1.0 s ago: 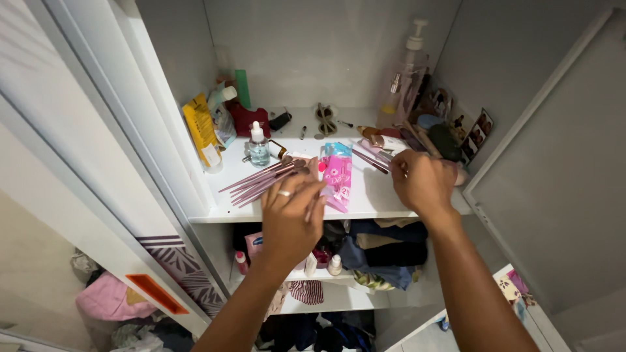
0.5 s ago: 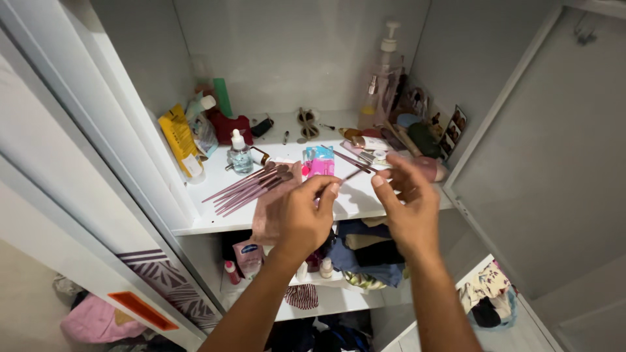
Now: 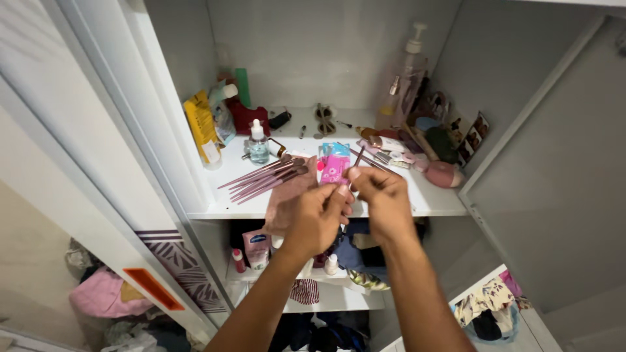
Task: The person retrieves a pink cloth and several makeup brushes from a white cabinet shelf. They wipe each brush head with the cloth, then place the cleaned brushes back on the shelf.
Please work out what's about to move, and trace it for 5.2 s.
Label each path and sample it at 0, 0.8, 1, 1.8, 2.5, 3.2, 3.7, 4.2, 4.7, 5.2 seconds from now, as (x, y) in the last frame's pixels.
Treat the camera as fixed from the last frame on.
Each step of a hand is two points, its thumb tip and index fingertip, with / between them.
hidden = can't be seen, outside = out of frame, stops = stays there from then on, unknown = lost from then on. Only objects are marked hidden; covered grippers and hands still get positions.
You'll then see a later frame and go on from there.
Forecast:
slim pink makeup brush: (354, 168) (396, 155) (363, 172) (339, 186) (346, 193) (263, 170) (261, 169) hidden hidden hidden
slim pink makeup brush: (373, 161) (373, 161) (373, 161) (373, 161) (373, 161) (373, 161) (366, 158) (379, 162) (358, 166) (347, 185)
left hand: (345, 191)/(350, 202) (344, 217)/(345, 220) (346, 206)/(347, 203) (326, 211)/(338, 231) (332, 224)/(343, 226) (253, 176)/(259, 173) (278, 183)/(278, 169) (342, 173)/(347, 157) (347, 184)/(350, 181) (343, 205)/(350, 204)
right hand: (356, 170)/(350, 172) (403, 136)/(403, 143) (368, 165)/(367, 166) (365, 158)/(349, 168) (373, 154)/(364, 169) (404, 167)/(401, 166) (377, 168)/(380, 168) (392, 164)/(394, 162) (357, 179)/(353, 173) (386, 137)/(377, 147)

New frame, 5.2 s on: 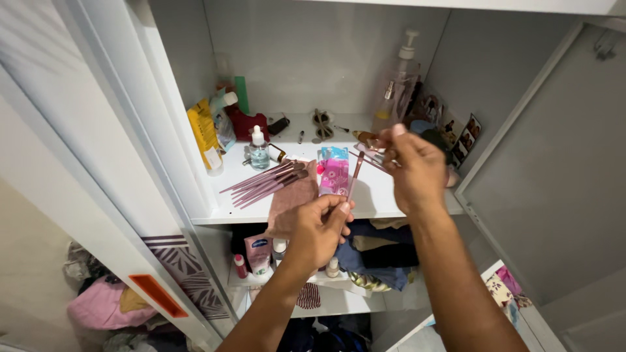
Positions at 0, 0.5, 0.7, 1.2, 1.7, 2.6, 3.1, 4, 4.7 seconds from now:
slim pink makeup brush: (353, 184) (355, 191) (349, 187) (347, 192) (353, 186) (363, 182) (359, 187) (370, 177) (275, 165)
left hand: (347, 206)/(353, 205) (347, 213)/(355, 213) (346, 211)/(350, 209) (343, 191)/(354, 205) (349, 192)/(358, 204) (349, 210)/(355, 219) (347, 213)/(353, 220) (341, 214)/(340, 225) (273, 167)/(272, 163)
right hand: (388, 139)/(378, 149) (400, 132)/(391, 142) (369, 171)/(364, 173) (354, 180)/(349, 184) (361, 179)/(355, 182) (373, 161)/(368, 172) (368, 167)/(366, 171) (394, 154)/(392, 153) (384, 166)/(385, 165)

